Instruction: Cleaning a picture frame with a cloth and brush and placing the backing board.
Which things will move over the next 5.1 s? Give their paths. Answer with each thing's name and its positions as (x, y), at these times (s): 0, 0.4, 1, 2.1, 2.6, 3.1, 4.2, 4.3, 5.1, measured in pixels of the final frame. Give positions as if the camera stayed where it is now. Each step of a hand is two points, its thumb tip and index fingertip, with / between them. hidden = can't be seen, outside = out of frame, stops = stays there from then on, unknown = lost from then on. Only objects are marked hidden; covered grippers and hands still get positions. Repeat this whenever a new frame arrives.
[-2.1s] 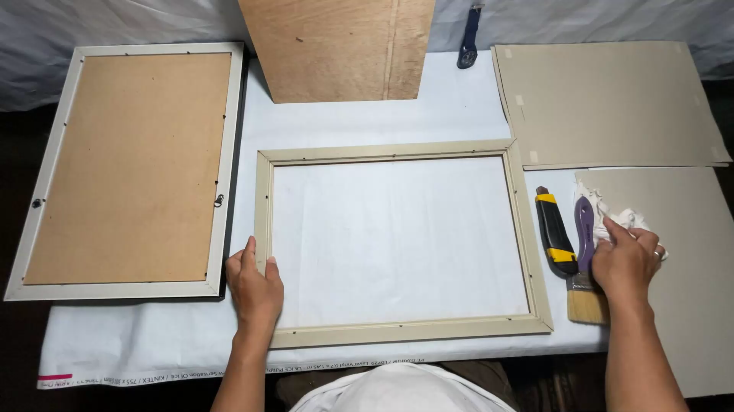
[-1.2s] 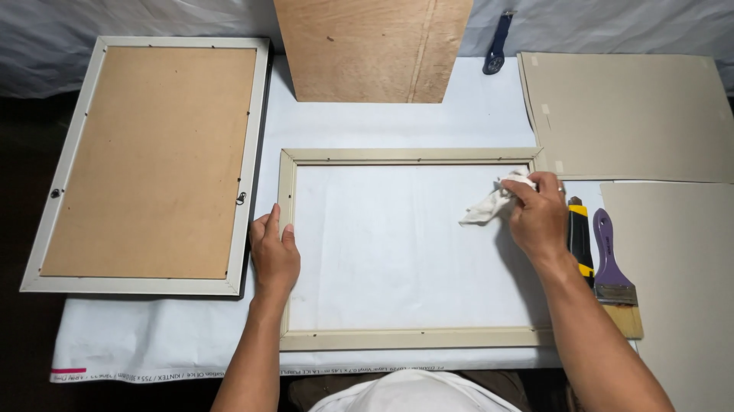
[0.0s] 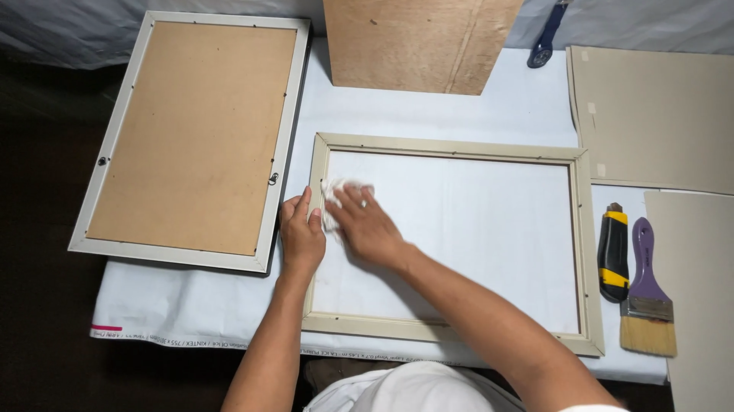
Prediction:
white cleaning cloth: (342, 200) (461, 278) (346, 226) (550, 290) (340, 267) (546, 273) (376, 217) (347, 207) (380, 163)
right hand: (337, 230)/(325, 202) (462, 304)/(447, 276) (344, 256)/(334, 224) (558, 324)/(540, 294) (336, 299)/(323, 294) (553, 299)/(532, 281) (374, 247)/(369, 232) (337, 241)/(334, 232) (368, 189)/(364, 169)

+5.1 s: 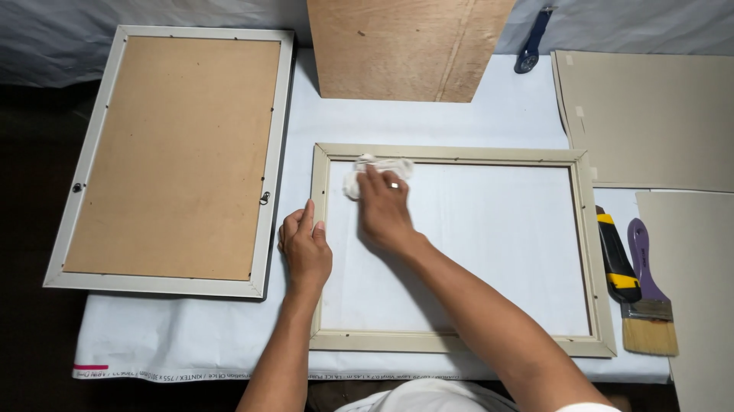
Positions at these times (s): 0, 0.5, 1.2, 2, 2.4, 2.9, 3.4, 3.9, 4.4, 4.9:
white cleaning cloth: (376, 173) (342, 305) (402, 256) (348, 181) (448, 182) (554, 178) (567, 268) (503, 327) (409, 273) (553, 264)
left hand: (318, 224)/(311, 202) (314, 223)/(308, 201) (431, 277)/(400, 246) (348, 189)/(347, 178) (448, 189)/(448, 179) (547, 186)/(550, 183) (564, 281)/(563, 279) (493, 335)/(498, 336) (399, 269)/(394, 246) (316, 275)/(302, 251)
right hand: (365, 200)/(360, 179) (358, 330)/(326, 324) (425, 282)/(421, 245) (581, 203)/(585, 184) (583, 203)/(588, 184) (577, 200)/(581, 182) (570, 199)/(576, 181) (575, 200)/(581, 183) (471, 251)/(477, 217) (556, 274)/(570, 257)

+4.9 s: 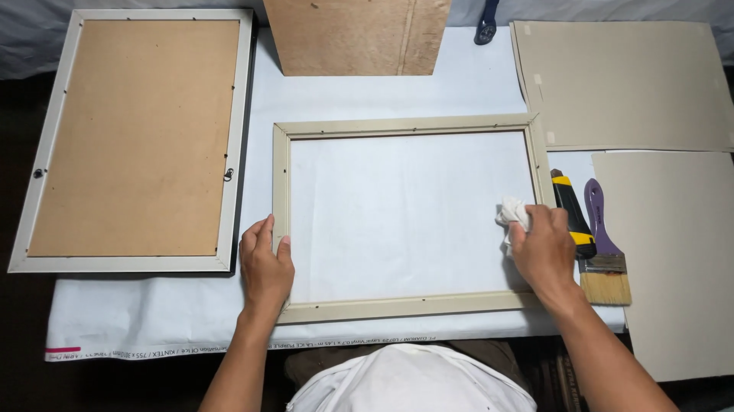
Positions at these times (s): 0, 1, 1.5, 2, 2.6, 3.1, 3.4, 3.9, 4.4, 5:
white cleaning cloth: (513, 220) (366, 201) (508, 157) (297, 154) (333, 179) (340, 291) (379, 151) (407, 224) (425, 288) (461, 269)
left hand: (284, 240)/(270, 218) (285, 236)/(274, 219) (283, 210)/(271, 190) stops
right hand: (516, 228)/(528, 212) (373, 219)/(371, 210) (512, 162)/(520, 152) (299, 162)/(298, 161) (344, 186)/(337, 178) (348, 295)/(337, 295) (390, 157)/(380, 152) (417, 219)/(408, 218) (437, 293)/(427, 295) (474, 279)/(462, 277)

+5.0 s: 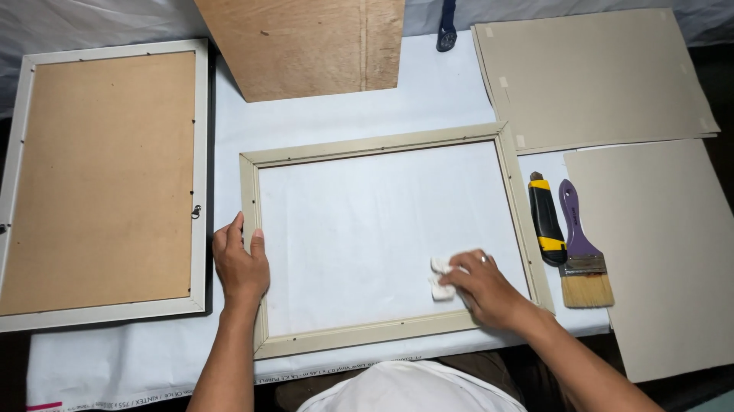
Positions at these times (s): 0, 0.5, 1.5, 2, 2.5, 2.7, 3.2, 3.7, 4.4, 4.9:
white cleaning cloth: (444, 278) (279, 168) (471, 154) (481, 193) (493, 281) (445, 278) (275, 262) (265, 220) (334, 229) (344, 250)
left hand: (255, 233)/(241, 215) (255, 232)/(240, 214) (255, 232)/(241, 215) (254, 232)/(239, 214) (253, 229)/(239, 211) (252, 228)/(238, 210) (247, 228)/(238, 210) (243, 226)/(237, 208) (338, 248)/(326, 219) (333, 246)/(330, 218)
right hand: (457, 288)/(445, 286) (276, 189)/(271, 178) (467, 168)/(467, 151) (489, 205)/(486, 186) (505, 291)/(488, 282) (457, 294)/(443, 287) (285, 259)/(274, 252) (267, 236)/(253, 222) (342, 243)/(345, 219) (346, 239)/(356, 225)

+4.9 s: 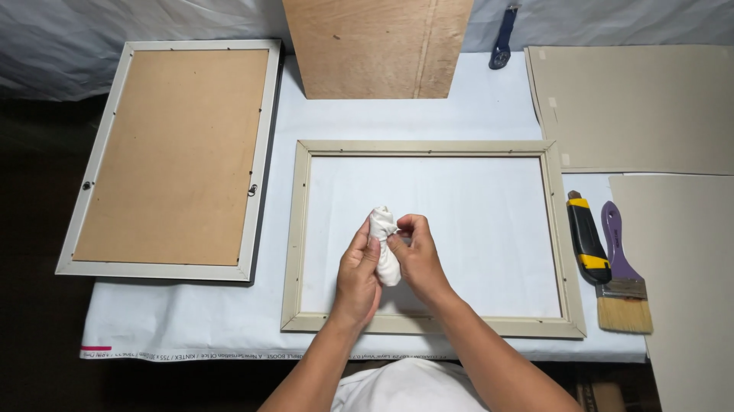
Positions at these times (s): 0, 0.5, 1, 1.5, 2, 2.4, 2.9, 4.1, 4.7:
white cleaning cloth: (384, 244) (320, 173) (409, 172) (520, 167) (535, 261) (522, 313) (328, 302) (492, 259) (441, 251)
left hand: (377, 237)/(375, 212) (322, 185)/(316, 167) (407, 186)/(406, 166) (508, 177)/(520, 165) (526, 262)/(531, 261) (521, 300)/(517, 312) (318, 300)/(324, 307) (291, 265)/(286, 242) (286, 259)/(281, 236)
right hand: (387, 234)/(397, 223) (534, 177)/(558, 165) (548, 182)/(552, 165) (535, 177)/(542, 160) (534, 179)/(537, 163) (538, 179)/(545, 162) (544, 183)/(553, 164) (489, 277)/(496, 264) (442, 244)/(446, 240)

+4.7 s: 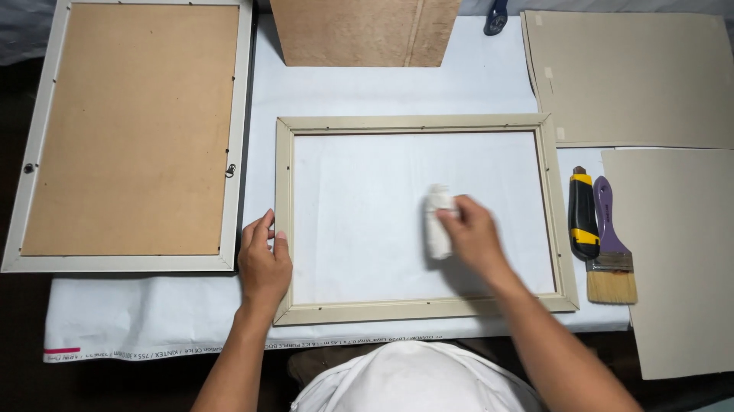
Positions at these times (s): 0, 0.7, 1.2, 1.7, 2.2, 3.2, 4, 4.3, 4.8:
white cleaning cloth: (438, 222) (323, 224) (456, 148) (294, 193) (342, 168) (378, 181) (415, 255) (447, 203) (456, 286)
left hand: (279, 236)/(271, 212) (281, 223)/(276, 200) (281, 221)/(274, 198) (279, 222)/(272, 199) (286, 219)/(272, 199) stops
right hand: (440, 215)/(442, 211) (321, 214)/(329, 214) (453, 161)/(459, 161) (305, 198)/(303, 196) (358, 174)/(350, 165) (392, 189)/(383, 181) (432, 258)/(418, 253) (469, 207)/(457, 200) (473, 289)/(457, 285)

